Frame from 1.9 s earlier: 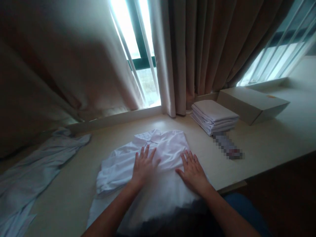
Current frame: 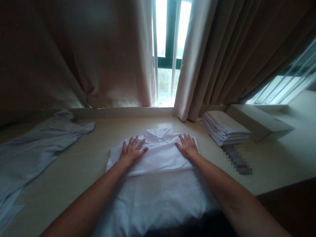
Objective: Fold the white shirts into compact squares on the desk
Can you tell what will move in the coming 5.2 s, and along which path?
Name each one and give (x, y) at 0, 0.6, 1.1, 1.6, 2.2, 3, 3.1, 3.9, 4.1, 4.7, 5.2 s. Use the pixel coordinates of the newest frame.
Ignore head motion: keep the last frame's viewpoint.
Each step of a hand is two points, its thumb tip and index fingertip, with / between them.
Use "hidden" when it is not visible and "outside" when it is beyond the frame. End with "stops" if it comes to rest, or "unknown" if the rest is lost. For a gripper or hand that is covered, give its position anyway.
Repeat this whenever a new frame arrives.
left hand: (145, 149)/(143, 141) (143, 145)/(139, 137) (143, 144)/(137, 136) (138, 176)/(133, 161) (140, 175)/(134, 158) (141, 175)/(134, 159) unknown
right hand: (177, 143)/(181, 135) (176, 143)/(179, 135) (176, 143)/(179, 135) (177, 143)/(180, 135) (172, 164)/(175, 152) (183, 153)/(189, 142) (182, 152)/(188, 142) (183, 152)/(187, 142) (176, 156)/(180, 144) unknown

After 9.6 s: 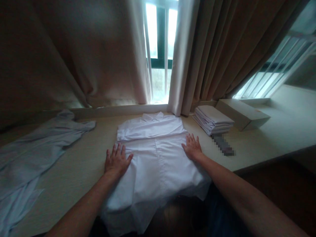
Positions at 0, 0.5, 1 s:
left hand: (132, 155)/(125, 146) (147, 186)/(143, 173) (117, 222)/(112, 218)
right hand: (182, 144)/(186, 136) (168, 167)/(169, 154) (208, 185)/(215, 181)

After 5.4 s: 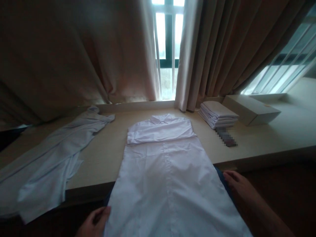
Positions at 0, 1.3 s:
right hand: (223, 174)/(222, 174) (210, 166)/(212, 170)

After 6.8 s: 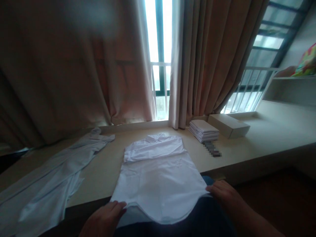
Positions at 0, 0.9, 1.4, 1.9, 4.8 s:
white collared shirt: (158, 174) (155, 155) (154, 150) (153, 154) (160, 165)
left hand: (121, 208)/(126, 205) (132, 148)/(132, 150) (136, 136)/(134, 138) unknown
right hand: (212, 191)/(208, 192) (180, 137)/(180, 139) (172, 128)/(174, 130) (173, 131)/(174, 129) (189, 148)/(191, 151)

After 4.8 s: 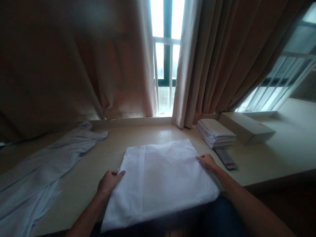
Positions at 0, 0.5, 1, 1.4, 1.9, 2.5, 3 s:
white collared shirt: (160, 179) (161, 178) (159, 177) (157, 168) stops
left hand: (125, 171)/(118, 175) (125, 168)/(124, 170) unknown
right hand: (197, 157)/(200, 161) (198, 157)/(197, 155) (197, 155)/(199, 154) (193, 150)/(196, 148) (201, 166)/(201, 159) (158, 183)/(160, 171) (169, 183)/(172, 169)

